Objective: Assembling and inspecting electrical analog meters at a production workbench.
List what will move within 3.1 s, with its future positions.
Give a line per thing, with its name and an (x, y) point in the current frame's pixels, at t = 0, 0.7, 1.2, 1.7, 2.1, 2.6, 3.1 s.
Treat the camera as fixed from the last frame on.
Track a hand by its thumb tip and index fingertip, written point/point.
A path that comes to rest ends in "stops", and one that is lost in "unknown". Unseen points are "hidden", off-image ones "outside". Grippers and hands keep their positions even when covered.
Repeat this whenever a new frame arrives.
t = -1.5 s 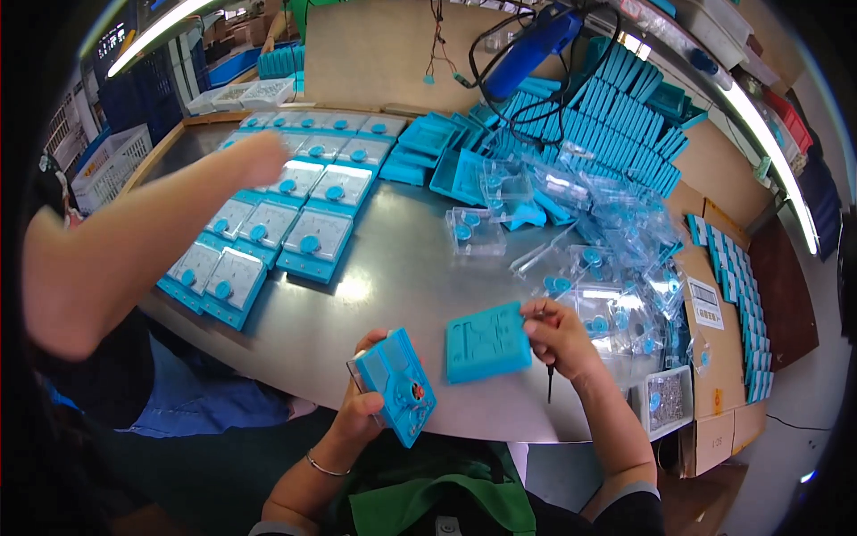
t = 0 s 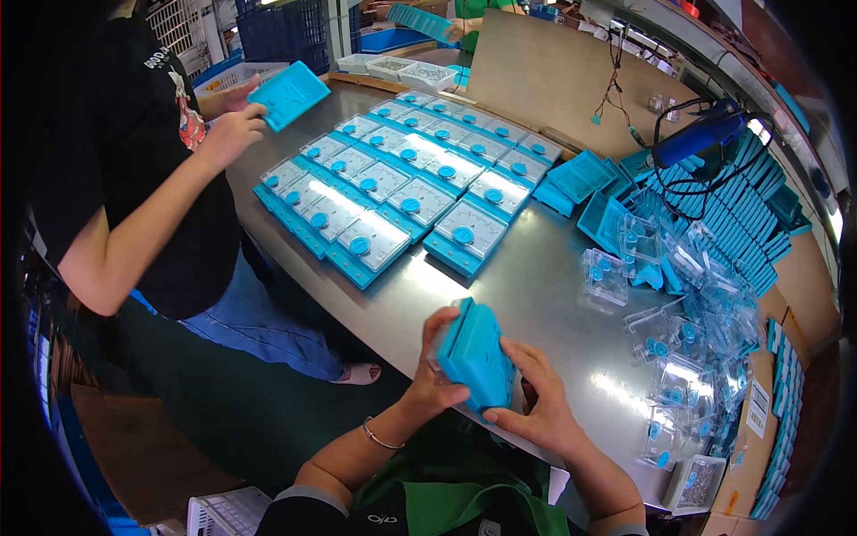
teal analog meter with clear face: (455, 348) (446, 325) (426, 277) (419, 281) (410, 267) (410, 272) hidden
batch of assembled teal meters: (408, 181) (408, 181) (411, 187) (406, 199) (390, 197) (374, 186) (344, 144)
left hand: (470, 393)/(454, 309) (457, 373)/(461, 328) (467, 316)/(472, 262) (468, 284)/(486, 254) (455, 273)/(475, 245) (455, 267)/(466, 239) (359, 209)/(385, 167)
right hand: (487, 421)/(504, 347) (487, 326)/(486, 311) (527, 189)/(536, 175) (515, 150)/(536, 151) (497, 148)/(517, 151) (507, 174)/(515, 155) (645, 386)/(652, 351)

